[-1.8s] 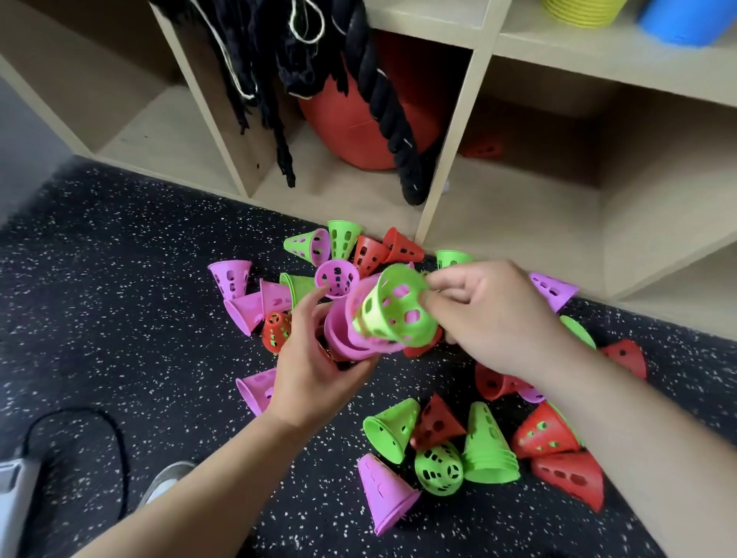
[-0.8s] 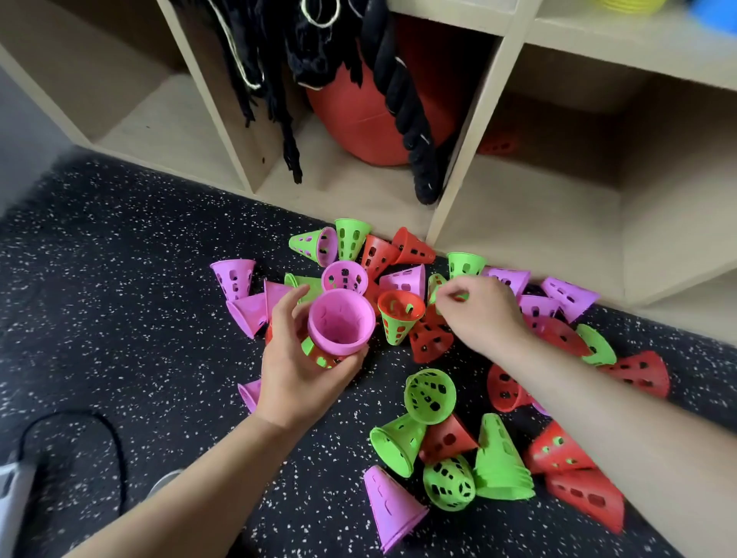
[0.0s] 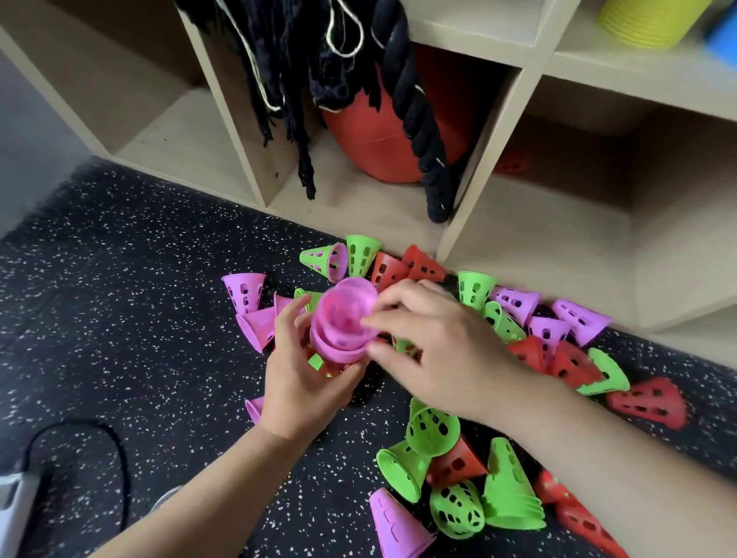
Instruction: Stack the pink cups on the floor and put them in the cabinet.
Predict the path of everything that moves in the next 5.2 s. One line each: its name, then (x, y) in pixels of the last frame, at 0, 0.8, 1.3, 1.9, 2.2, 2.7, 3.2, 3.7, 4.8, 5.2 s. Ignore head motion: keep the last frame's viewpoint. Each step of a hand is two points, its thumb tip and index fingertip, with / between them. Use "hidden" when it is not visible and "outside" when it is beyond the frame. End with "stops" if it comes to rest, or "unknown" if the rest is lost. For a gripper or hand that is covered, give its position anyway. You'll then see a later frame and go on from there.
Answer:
stack of pink cups: (342, 331) (295, 310) (321, 304) (395, 290) (396, 303) (400, 319) (404, 319) (402, 317) (402, 326) (418, 340)
pink perforated cup: (244, 291) (244, 291) (244, 291) (244, 291) (246, 288) (337, 261) hidden hidden hidden hidden
pink perforated cup: (257, 327) (257, 327) (257, 327) (257, 327) (257, 327) (257, 327) (257, 327) (242, 266) hidden hidden
pink perforated cup: (283, 305) (283, 305) (283, 305) (283, 305) (283, 305) (283, 305) (283, 305) (283, 305) (286, 261) (410, 337)
left hand: (371, 362)/(316, 299) (321, 338)/(261, 281) (348, 336)/(282, 273) (248, 299)/(208, 265) (253, 286)/(240, 274) (341, 281)/(321, 273) (236, 302)/(211, 313) (223, 273)/(231, 282) (260, 270)/(269, 275) (409, 365)/(407, 325)
right hand: (377, 330)/(368, 314) (368, 272)/(366, 282) (320, 341)/(349, 264) (373, 332)/(397, 271) (375, 344)/(397, 284) (374, 356)/(403, 299) (383, 360)/(412, 301) (381, 358)/(408, 300) (383, 367)/(410, 306) (391, 380)/(414, 322)

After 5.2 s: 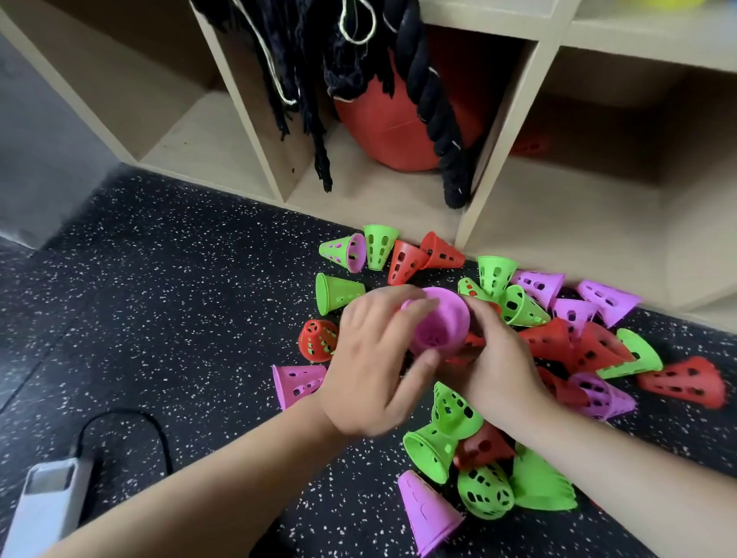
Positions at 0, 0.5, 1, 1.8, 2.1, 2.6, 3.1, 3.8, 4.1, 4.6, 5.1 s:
stack of pink cups: (440, 322) (460, 364) (548, 458) (619, 540) outside (624, 523) (545, 455) (530, 397) (537, 389) (563, 362) (541, 339)
pink perforated cup: (297, 383) (287, 374) (606, 544) hidden hidden hidden hidden hidden hidden hidden hidden
pink perforated cup: (427, 511) (427, 511) (427, 511) (456, 499) (464, 408) hidden hidden hidden hidden hidden hidden
pink perforated cup: (601, 397) (601, 397) (601, 397) (601, 397) (601, 397) (601, 397) (606, 393) (614, 388) (680, 348) hidden hidden
left hand: (432, 345)/(429, 307) (269, 365)/(276, 379) (554, 489)/(542, 448) (452, 553)/(446, 511) (485, 494)/(464, 455) outside/(555, 424) (591, 521)/(546, 418) (548, 444)/(531, 378) (556, 432)/(529, 360) (588, 403)/(553, 333) (561, 380)/(536, 323)
right hand: (415, 363)/(436, 305) (440, 415)/(474, 336) (503, 497)/(538, 435) outside/(631, 504) outside/(663, 528) outside/(633, 495) (663, 463)/(649, 402) (648, 437)/(658, 424) (715, 397)/(727, 392) (700, 343)/(693, 325) (623, 302)/(620, 305)

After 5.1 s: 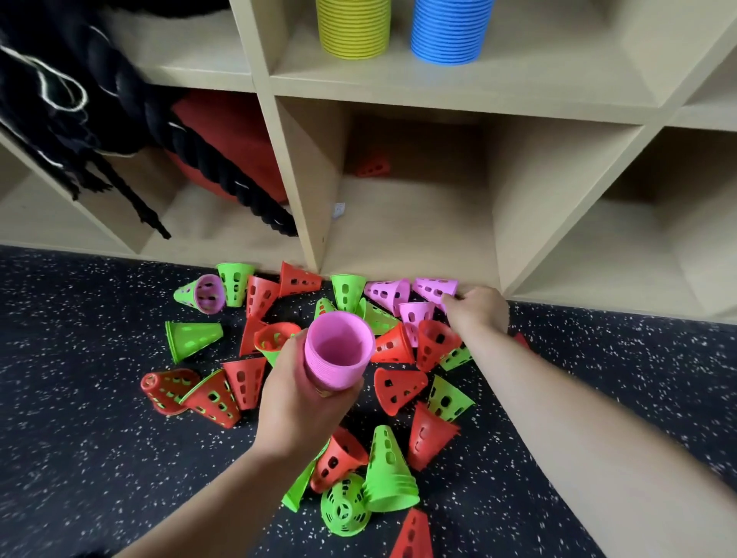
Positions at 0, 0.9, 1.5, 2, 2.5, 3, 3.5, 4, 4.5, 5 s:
stack of pink cups: (339, 350) (331, 332) (320, 329) (323, 339) (306, 329) (303, 325) (300, 313) (334, 299) (352, 314) (339, 327)
pink perforated cup: (416, 315) (416, 315) (412, 316) (327, 292) hidden hidden hidden hidden hidden hidden
pink perforated cup: (388, 295) (388, 295) (388, 295) (383, 292) (378, 289) (353, 264) hidden hidden hidden hidden
pink perforated cup: (208, 293) (208, 293) (208, 293) (208, 293) (208, 293) (208, 293) (208, 293) (208, 293) (209, 291) (226, 298)
green perforated cup: (187, 295) (187, 295) (187, 295) (187, 295) (187, 295) (187, 295) (187, 295) (187, 295) (219, 299) (256, 304)
left hand: (363, 384)/(329, 336) (358, 363)/(320, 318) (344, 363)/(308, 317) (354, 359)/(319, 318) (336, 360)/(298, 321) (330, 356)/(293, 317) (325, 350)/(271, 303) (217, 338)/(205, 306) (203, 295)/(182, 283) (206, 284)/(207, 279)
right hand: (447, 296)/(450, 299) (433, 290)/(424, 281) (420, 306)/(412, 309) (344, 302)/(344, 287) (378, 289)/(376, 286) (377, 268)/(372, 245) (283, 359)/(310, 288) (310, 343)/(330, 290) (331, 364)/(347, 306) (317, 374)/(338, 313)

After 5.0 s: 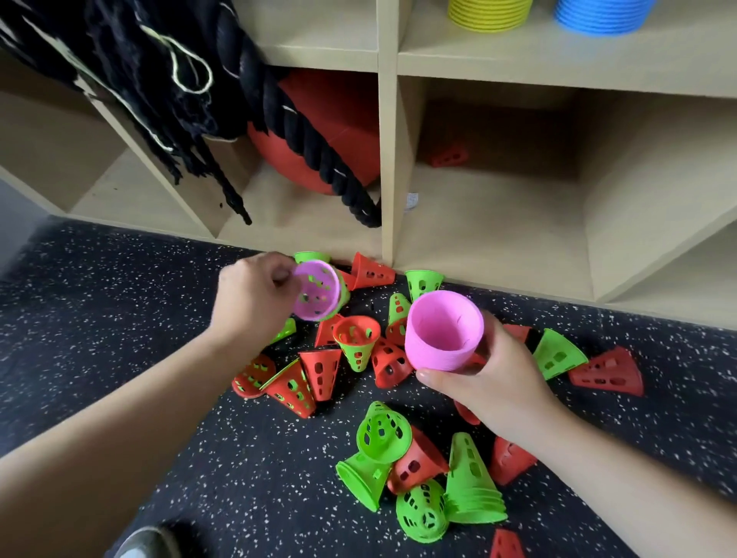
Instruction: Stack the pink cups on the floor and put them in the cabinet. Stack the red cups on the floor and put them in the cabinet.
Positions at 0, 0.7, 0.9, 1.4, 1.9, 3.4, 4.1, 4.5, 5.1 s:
stack of pink cups: (443, 331) (442, 343) (438, 349) (445, 349) (408, 408) outside outside outside (715, 29)
pink perforated cup: (314, 290) (354, 292) (396, 298) hidden hidden hidden hidden hidden hidden
green perforated cup: (339, 297) (358, 334) stops
red perforated cup: hidden hidden hidden hidden hidden outside outside outside (655, 222)
left hand: (298, 275)/(299, 270) (333, 284)/(327, 287) (368, 290)/(365, 291) (365, 363)/(367, 309) (427, 477)/(398, 409) outside outside unknown
right hand: (419, 380)/(441, 316) (421, 393)/(444, 323) (419, 396)/(437, 331) (421, 406)/(449, 328) (384, 511)/(418, 402) outside outside outside (635, 239)/(662, 164)

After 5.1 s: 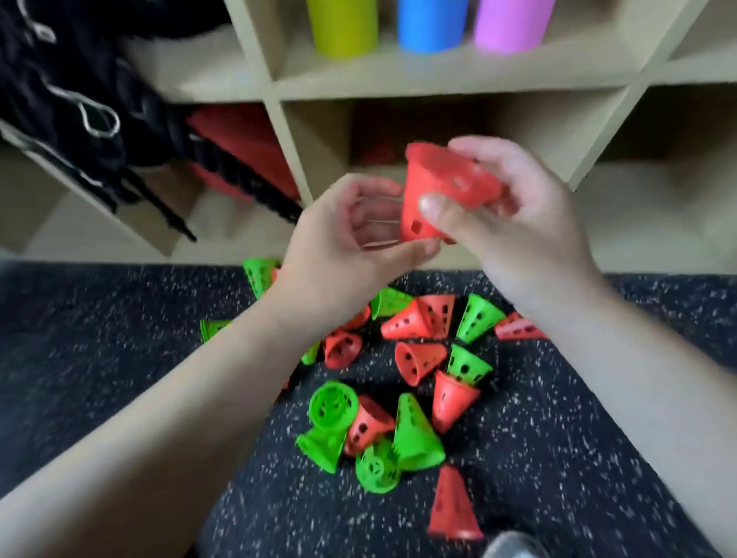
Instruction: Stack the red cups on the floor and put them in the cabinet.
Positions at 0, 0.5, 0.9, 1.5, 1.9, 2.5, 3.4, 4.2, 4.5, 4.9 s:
red perforated cup: (443, 190) (348, 378) (353, 390) (350, 379) (359, 369) (366, 350) (348, 341) (352, 336) (350, 346) (372, 338)
red perforated cup: (451, 399) (451, 399) (437, 368) hidden hidden hidden hidden hidden hidden hidden
red perforated cup: (418, 360) (418, 360) (418, 360) (412, 361) (413, 327) (361, 332) hidden hidden hidden hidden
red perforated cup: (407, 322) (407, 322) (407, 322) (407, 322) (407, 322) (407, 322) (409, 287) hidden hidden hidden
red perforated cup: (438, 314) (438, 314) (438, 314) (438, 314) (438, 314) (438, 314) (438, 314) (414, 302) (348, 327) hidden
red perforated cup: (518, 328) (518, 328) (518, 328) (518, 328) (518, 328) (518, 328) (518, 328) (518, 328) (518, 328) (513, 309)
green perforated cup: (468, 365) (460, 365) (500, 367) stops
left hand: (436, 253)/(397, 204) (370, 405)/(345, 367) (375, 413)/(349, 385) (372, 404)/(344, 374) (379, 392)/(356, 366) (386, 362)/(358, 339) (366, 360)/(343, 338) (369, 358)/(343, 336) (375, 361)/(347, 341) (389, 359)/(363, 337)
right hand: (414, 204)/(444, 148) (454, 382)/(454, 369) (456, 377)/(456, 375) (440, 368)/(416, 366) (433, 346)/(434, 339) (404, 341)/(395, 321) (431, 297)/(430, 288) (436, 289)/(433, 288) (374, 344)/(367, 337) (527, 300)/(546, 282)

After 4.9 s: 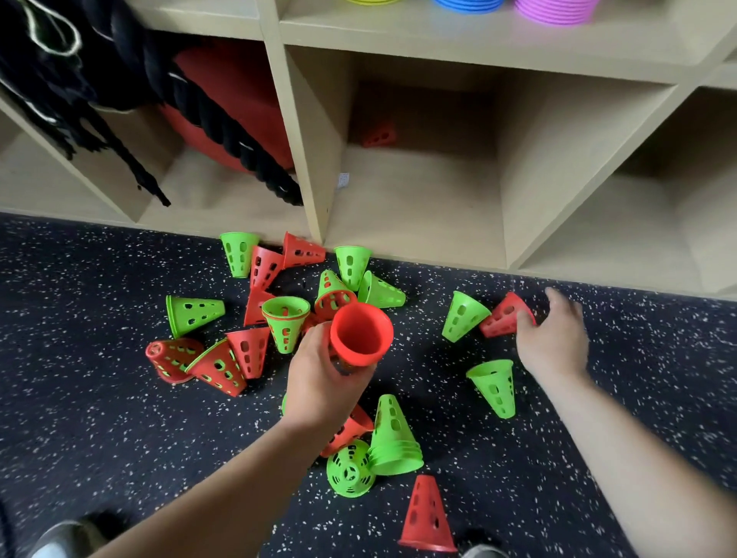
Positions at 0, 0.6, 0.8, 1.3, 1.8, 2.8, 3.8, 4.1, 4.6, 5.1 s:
green perforated cup: (284, 309) (284, 309) (284, 309) (284, 309) (284, 309) (284, 309) (284, 309) (342, 350) (390, 352) hidden
red perforated cup: (360, 334) (363, 328) (328, 339) (282, 329) (299, 343) (259, 349) (257, 340) (259, 344) (268, 348) (262, 352)
red perforated cup: (508, 315) (368, 312) hidden hidden hidden hidden hidden hidden hidden hidden
red perforated cup: (335, 303) (335, 303) (335, 303) (337, 300) (378, 295) hidden hidden hidden hidden hidden
left hand: (377, 359)/(350, 332) (377, 351)/(352, 325) (346, 366)/(315, 341) (302, 356)/(270, 330) (313, 370)/(284, 337) (282, 376)/(249, 350) (279, 367)/(247, 343) (282, 369)/(249, 345) (290, 372)/(256, 350) (284, 377)/(250, 353)
right hand: (524, 308)/(545, 291) (379, 330)/(375, 306) (408, 293)/(398, 289) (344, 279)/(350, 279) (402, 283)/(396, 272) (356, 322)/(349, 326) (344, 298)/(341, 308) (341, 353)/(341, 351) (394, 351)/(395, 331) (342, 348)/(350, 351)

